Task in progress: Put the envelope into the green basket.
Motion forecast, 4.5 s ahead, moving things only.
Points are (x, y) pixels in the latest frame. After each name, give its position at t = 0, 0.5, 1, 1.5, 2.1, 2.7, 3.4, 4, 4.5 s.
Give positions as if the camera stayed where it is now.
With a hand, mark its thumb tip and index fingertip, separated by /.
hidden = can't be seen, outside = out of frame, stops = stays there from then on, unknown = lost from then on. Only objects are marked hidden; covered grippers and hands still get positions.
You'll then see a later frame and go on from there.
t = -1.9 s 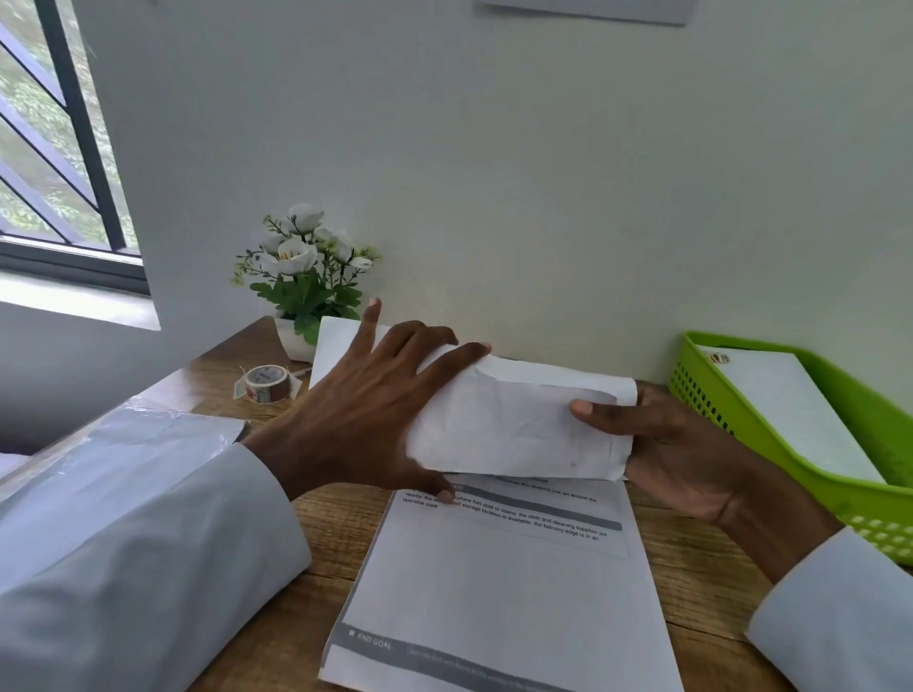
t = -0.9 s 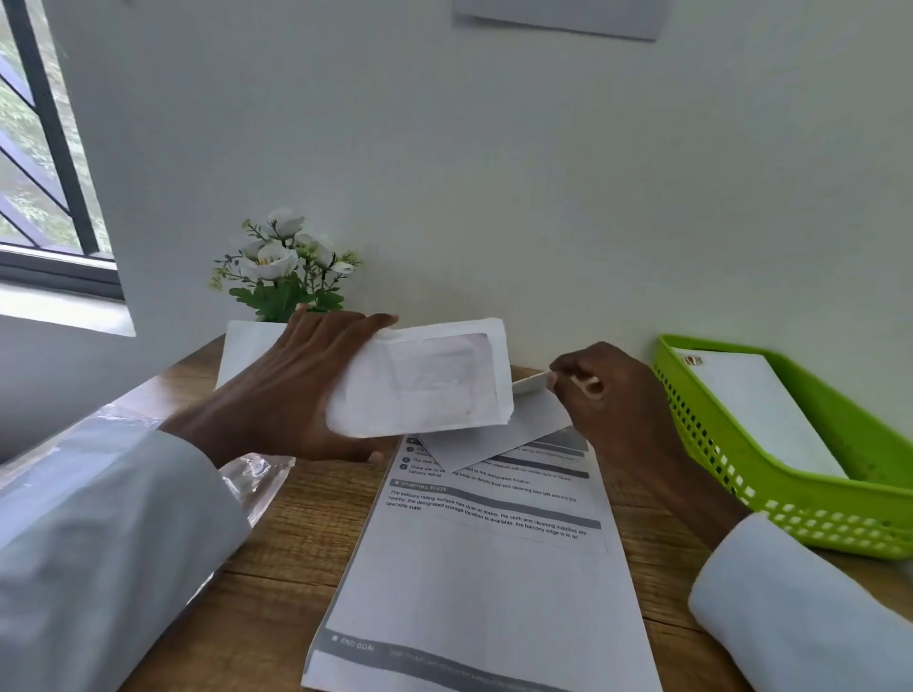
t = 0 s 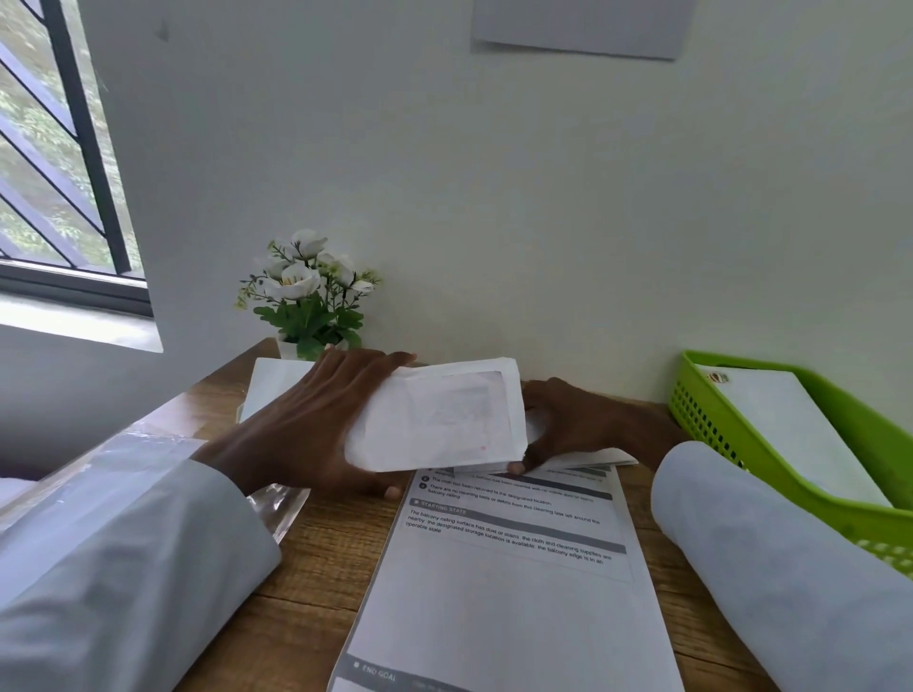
white envelope: (388, 415) (392, 407) (398, 406) (439, 425) (436, 421) (440, 427) (447, 431) (440, 428) (512, 379)
folded white paper: (549, 457) (643, 424) (655, 444) (625, 482) (614, 467) (615, 472) hidden hidden hidden
left hand: (403, 493)/(407, 359) (404, 494)/(403, 350) (412, 495)/(406, 347) (449, 512)/(462, 372) (449, 510)/(460, 368) (456, 511)/(472, 376) (464, 511)/(483, 379) (473, 471)/(470, 364) (461, 417)/(449, 348)
right hand: (506, 473)/(497, 412) (619, 389)/(604, 375) (605, 402)/(584, 388) (567, 427)/(547, 349) (590, 432)/(580, 428) (611, 454)/(610, 451) (566, 446)/(550, 457) (513, 413)/(516, 414) (622, 315)/(636, 325)

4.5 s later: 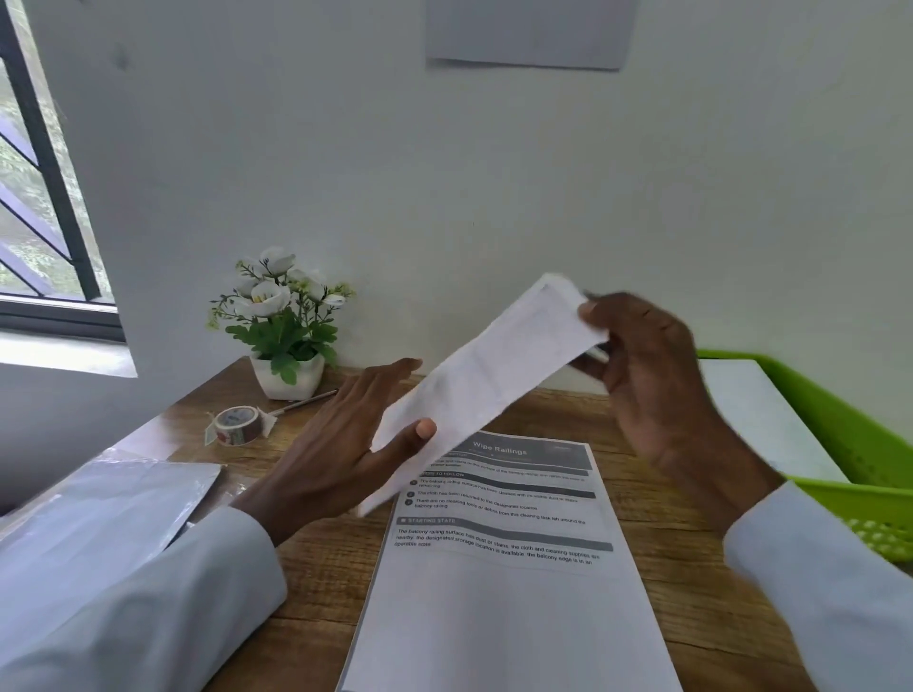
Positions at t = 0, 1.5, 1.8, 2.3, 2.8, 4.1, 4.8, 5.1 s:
white envelope: (478, 382) (531, 404) (523, 390) (523, 397) (517, 402) (536, 496) (529, 453) (518, 461)
left hand: (429, 423)/(418, 356) (467, 392)/(473, 360) (466, 374)/(468, 347) (501, 363)/(494, 354) (487, 375)/(491, 365) (434, 415)/(429, 414) (430, 456)/(424, 446) (424, 446)/(420, 457)
right hand: (579, 314)/(589, 323) (571, 399)/(592, 377) (570, 367)/(567, 342) (537, 357)/(521, 347) (543, 369)/(538, 363) (423, 392)/(427, 400) (430, 356)/(436, 362) (413, 379)/(418, 384)

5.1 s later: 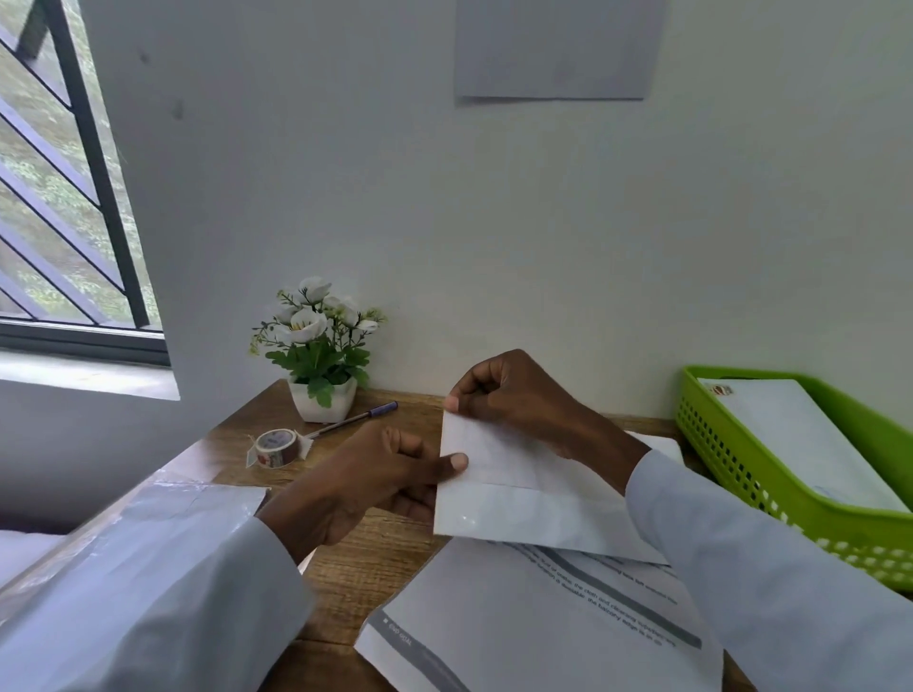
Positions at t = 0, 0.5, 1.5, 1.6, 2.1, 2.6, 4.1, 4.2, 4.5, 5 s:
white envelope: (556, 488) (524, 531) (518, 542) stops
small red-patterned sticker: hidden hidden hidden hidden (304, 444) hidden (554, 477) (565, 477) (584, 475) (584, 484)
left hand: (461, 471)/(455, 482) (413, 524)/(388, 525) (262, 398)/(271, 395) (229, 420)/(243, 408) (303, 443)/(289, 431) (302, 449)/(285, 436) (540, 479)/(533, 483) (549, 476)/(545, 480) (573, 483)/(561, 485) (575, 481)/(566, 487)
right hand: (447, 403)/(452, 408) (546, 555)/(530, 486) (310, 427)/(303, 416) (302, 435)/(291, 424) (301, 443)/(304, 436) (309, 442)/(302, 436) (587, 477)/(588, 471) (601, 474)/(591, 476) (595, 489)/(599, 473) (596, 484)/(596, 457)

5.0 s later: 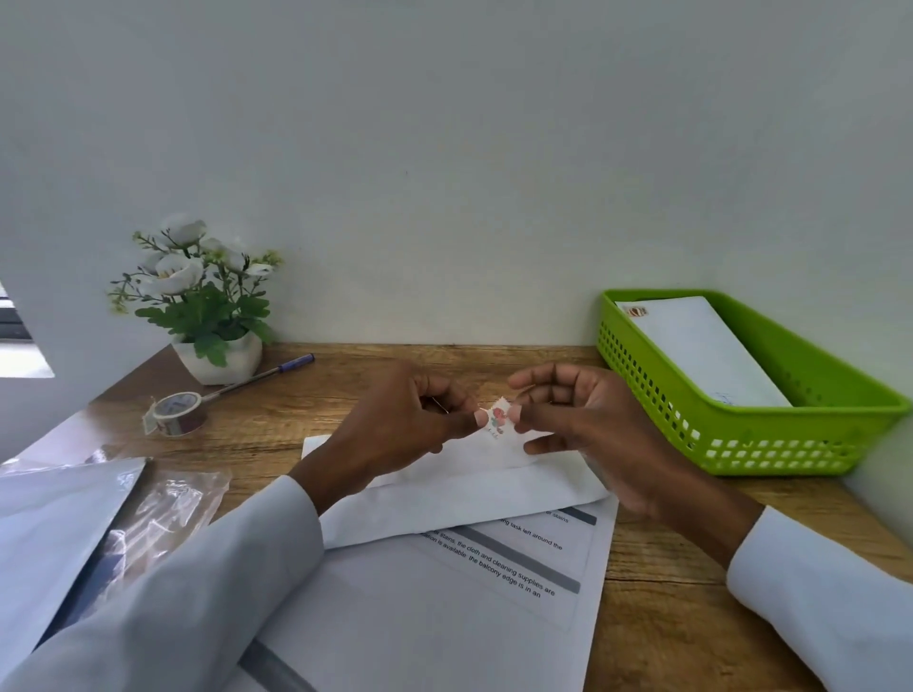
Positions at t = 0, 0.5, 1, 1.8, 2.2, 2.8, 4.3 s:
small red-patterned sticker: (498, 417) (505, 398) (552, 402) (540, 421) stops
left hand: (489, 414)/(481, 422) (493, 405)/(489, 416) (532, 439)/(522, 406) (541, 459)/(527, 419) (541, 451)/(534, 428) (536, 448)/(531, 417) (539, 449)/(504, 413)
right hand: (509, 415)/(509, 388) (514, 404)/(510, 382) (555, 403)/(570, 378) (539, 429)/(553, 389) (539, 432)/(553, 398) (550, 429)/(534, 421) (564, 434)/(527, 425)

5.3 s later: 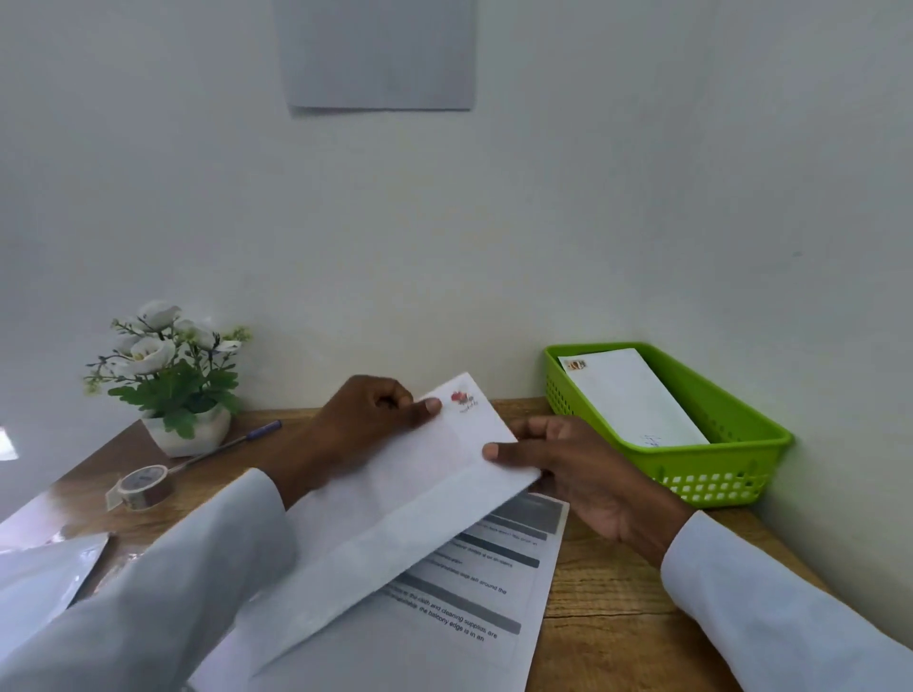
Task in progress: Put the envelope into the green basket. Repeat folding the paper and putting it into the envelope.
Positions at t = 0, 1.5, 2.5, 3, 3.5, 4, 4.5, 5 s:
white envelope: (385, 511) (633, 396) (642, 399) stops
printed instruction sheet: (421, 621) (421, 621) (421, 621) (378, 617) (374, 576) (370, 529) (388, 496) (386, 485)
small red-patterned sticker: (462, 398) (579, 342) (576, 354) stops
left hand: (439, 404)/(408, 423) (583, 367)/(574, 355) (501, 388)/(485, 386) (384, 553)/(346, 508) (368, 539)/(343, 464) (331, 477)/(326, 451) (320, 459)/(325, 435) (315, 464)/(327, 436)
right hand: (487, 458)/(483, 444) (680, 376)/(684, 373) (518, 399)/(526, 407) (432, 539)/(453, 482) (403, 514)/(410, 462) (415, 474)/(448, 415) (456, 463)/(451, 440) (467, 449)/(460, 427)

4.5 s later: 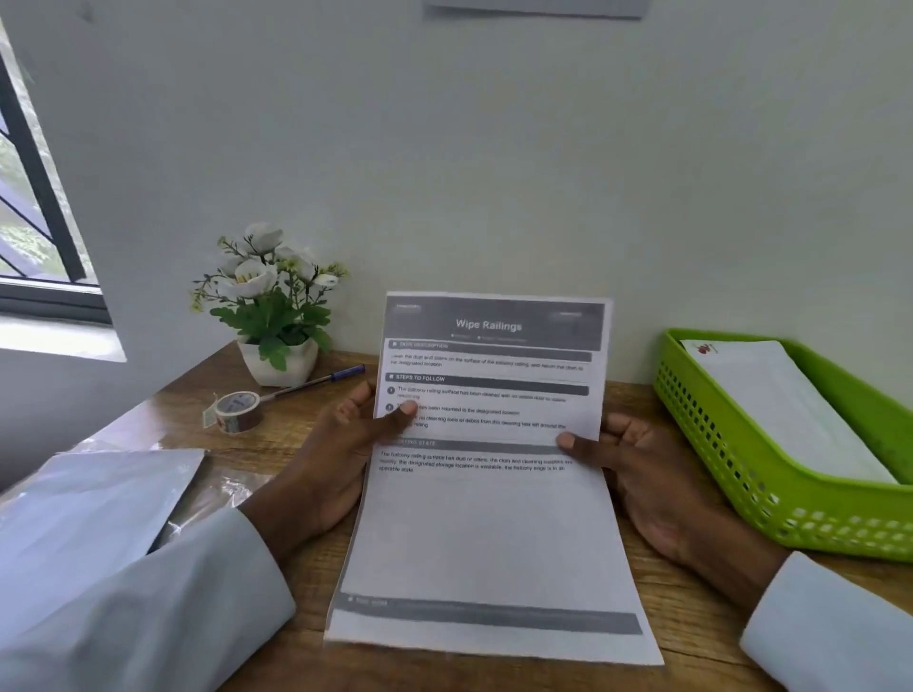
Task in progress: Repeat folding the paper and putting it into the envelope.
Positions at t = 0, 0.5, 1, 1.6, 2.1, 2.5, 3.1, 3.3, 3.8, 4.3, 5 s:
printed instruction sheet: (489, 471) (490, 457) (521, 459) (525, 465) (568, 524) (537, 477) (527, 480) (523, 479) (516, 483) (506, 485) (512, 504)
left hand: (417, 416)/(419, 390) (409, 420)/(423, 392) (352, 338)/(439, 419) (436, 437)/(441, 432) (455, 464)/(468, 453) (439, 425)/(410, 377) (435, 417)/(442, 399) (437, 418)/(447, 404) (429, 422)/(445, 414) (435, 424)/(448, 420) (449, 436)/(463, 429)
right hand: (562, 446)/(555, 418) (577, 433)/(567, 406) (603, 427)/(607, 420) (636, 405)/(616, 398) (511, 438)/(499, 444) (533, 396)/(521, 390) (523, 404)/(530, 395) (522, 404)/(530, 400) (528, 398)/(519, 405) (535, 395)/(530, 410) (560, 384)/(553, 397)

